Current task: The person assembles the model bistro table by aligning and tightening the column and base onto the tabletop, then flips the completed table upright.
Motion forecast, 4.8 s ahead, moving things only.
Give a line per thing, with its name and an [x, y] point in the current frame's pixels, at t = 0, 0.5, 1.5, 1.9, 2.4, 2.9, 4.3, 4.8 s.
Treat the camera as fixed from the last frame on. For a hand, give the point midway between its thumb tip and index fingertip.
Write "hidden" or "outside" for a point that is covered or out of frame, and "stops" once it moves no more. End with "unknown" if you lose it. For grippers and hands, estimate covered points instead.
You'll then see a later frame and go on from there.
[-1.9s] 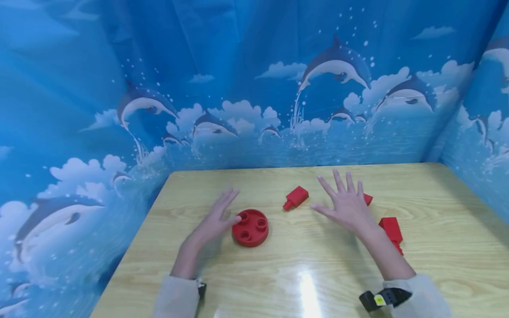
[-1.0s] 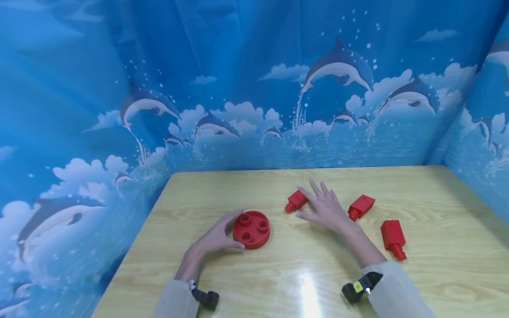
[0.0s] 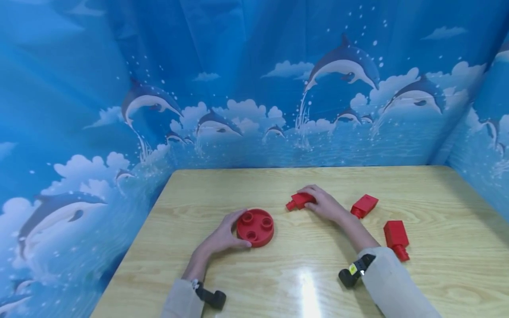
red block leg with threaded tip: [301, 201] [302, 201] [291, 205] [287, 208] [284, 208] [276, 209] [273, 210] [273, 207]
right hand: [301, 198] [303, 199] [292, 203] [288, 206] [285, 205] [278, 206] [269, 208] [270, 204]

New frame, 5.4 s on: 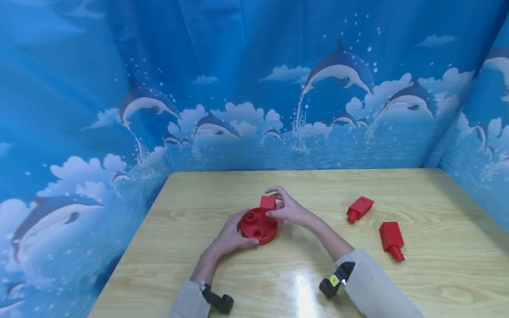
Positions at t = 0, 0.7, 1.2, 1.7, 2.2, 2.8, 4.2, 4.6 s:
right hand: [266, 204] [260, 203] [270, 202] [275, 204] [275, 206] [268, 208] [269, 202] [276, 205]

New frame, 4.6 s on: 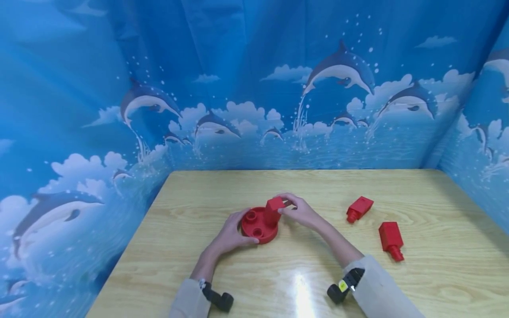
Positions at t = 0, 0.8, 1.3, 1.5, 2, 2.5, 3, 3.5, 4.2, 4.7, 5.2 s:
round red stool seat with three sockets: [259, 226] [260, 227] [259, 227] [259, 227] [260, 228] [261, 228] [259, 229] [255, 230] [256, 226] [261, 216] [261, 216]
red block leg with threaded tip: [274, 209] [274, 211] [274, 211] [275, 211] [275, 211] [275, 210] [273, 214] [268, 222] [265, 219] [258, 216] [258, 215]
left hand: [256, 223] [256, 225] [257, 224] [257, 224] [271, 206] [276, 207] [274, 211] [270, 219] [267, 219] [260, 217] [260, 214]
right hand: [277, 204] [274, 206] [275, 208] [275, 207] [318, 194] [385, 210] [391, 224] stops

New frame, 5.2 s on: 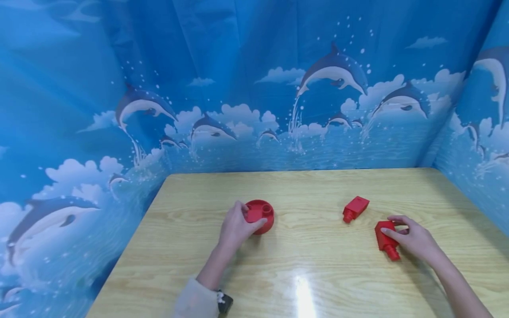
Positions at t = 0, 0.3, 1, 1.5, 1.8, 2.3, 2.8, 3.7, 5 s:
round red stool seat with three sockets: [258, 217] [261, 215] [268, 217] stops
red block leg with threaded tip: [387, 238] [387, 238] [387, 238] [388, 233] [376, 218] [345, 203] [315, 196] [279, 204] [279, 212]
left hand: [256, 216] [252, 212] [250, 204] stops
right hand: [385, 224] [385, 225] [384, 226] [389, 219] [377, 206] [348, 191] [317, 184] [281, 199] [276, 210]

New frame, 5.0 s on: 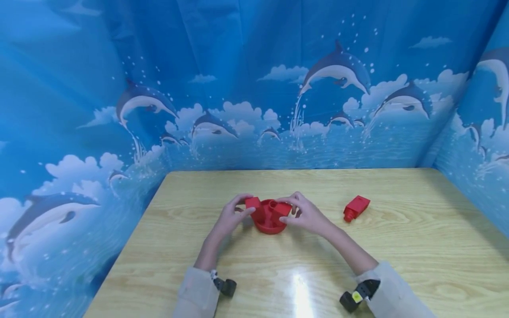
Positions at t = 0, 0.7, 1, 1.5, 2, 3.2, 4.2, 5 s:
red block leg with threaded tip: [282, 211] [279, 215] [276, 216] [273, 213] [276, 208] [283, 214] [277, 220] [278, 223]
right hand: [278, 209] [276, 212] [273, 213] [271, 210] [269, 202] [287, 211] [276, 218] [275, 222]

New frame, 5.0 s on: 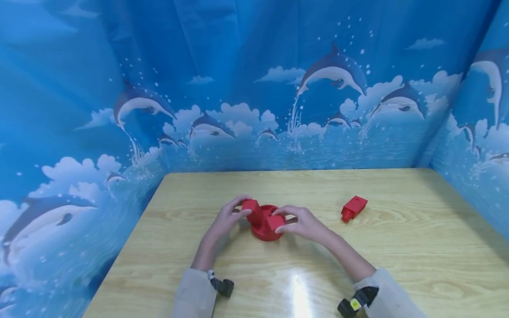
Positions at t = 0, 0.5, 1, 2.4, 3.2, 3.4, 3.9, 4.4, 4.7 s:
red block leg with threaded tip: [252, 211] [253, 211] [253, 209] [259, 202] [259, 201] [260, 200] [265, 199] stops
red block leg with threaded tip: [276, 223] [276, 223] [276, 223] [263, 226] [260, 223] [258, 221] [252, 216] stops
red block leg with threaded tip: [355, 208] [355, 208] [355, 208] [354, 208] [352, 209] [351, 209] [352, 210] [353, 209] [343, 203]
left hand: [251, 202] [251, 204] [252, 200] [264, 223] [263, 221] [260, 221] [253, 214] stops
right hand: [274, 222] [275, 222] [273, 222] [360, 191] [355, 198] [354, 199] [351, 200] [353, 198] [344, 192]

